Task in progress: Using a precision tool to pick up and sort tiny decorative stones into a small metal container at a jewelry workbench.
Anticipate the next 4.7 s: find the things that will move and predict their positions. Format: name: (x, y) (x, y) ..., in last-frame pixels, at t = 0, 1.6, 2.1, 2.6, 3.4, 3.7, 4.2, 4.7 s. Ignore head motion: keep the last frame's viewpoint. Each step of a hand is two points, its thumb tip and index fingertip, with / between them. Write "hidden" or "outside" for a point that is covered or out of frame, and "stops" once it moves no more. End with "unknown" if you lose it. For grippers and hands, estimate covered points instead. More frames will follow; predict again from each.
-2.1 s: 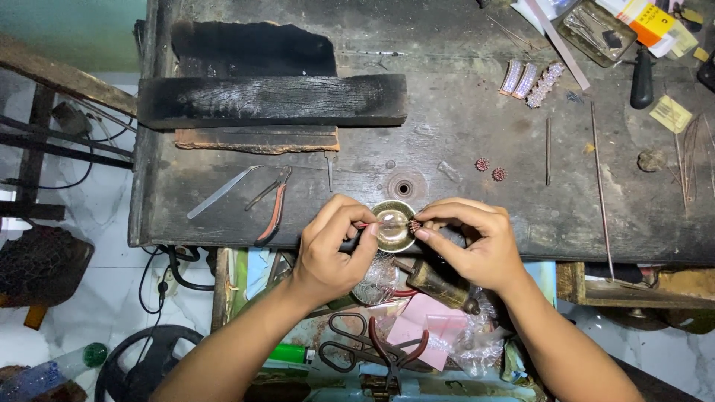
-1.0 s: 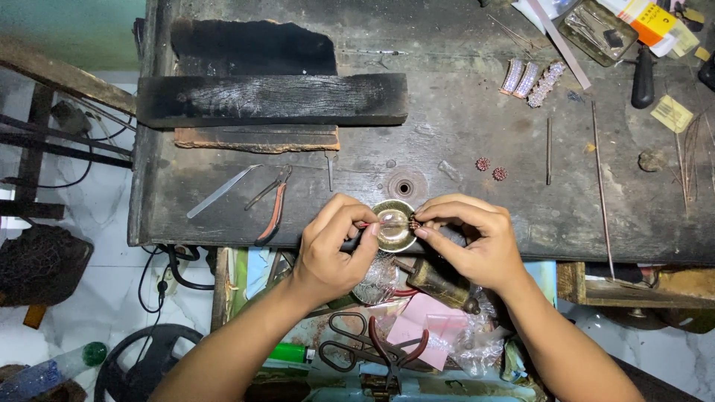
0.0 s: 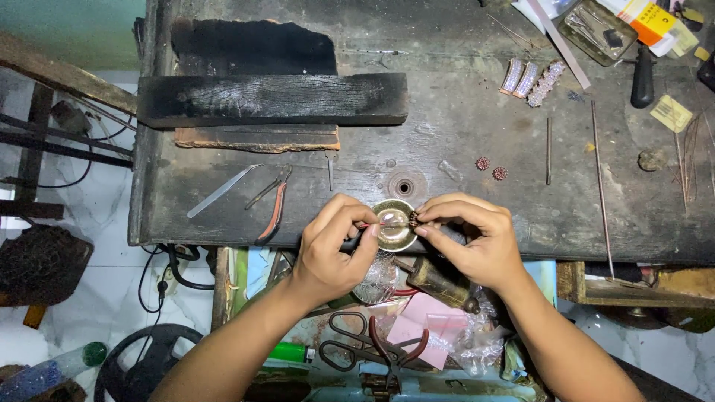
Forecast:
thin red-handled pick tool: (381, 224) (368, 217) stops
small round copper cluster jewelry piece: (413, 220) (418, 218) (420, 217) (419, 221) (431, 210) (430, 210) stops
right hand: (417, 226)/(422, 222) (423, 224)/(429, 213) (425, 222)/(430, 210) (422, 227)/(427, 221) (435, 215)/(442, 203) (433, 213)/(438, 207) stops

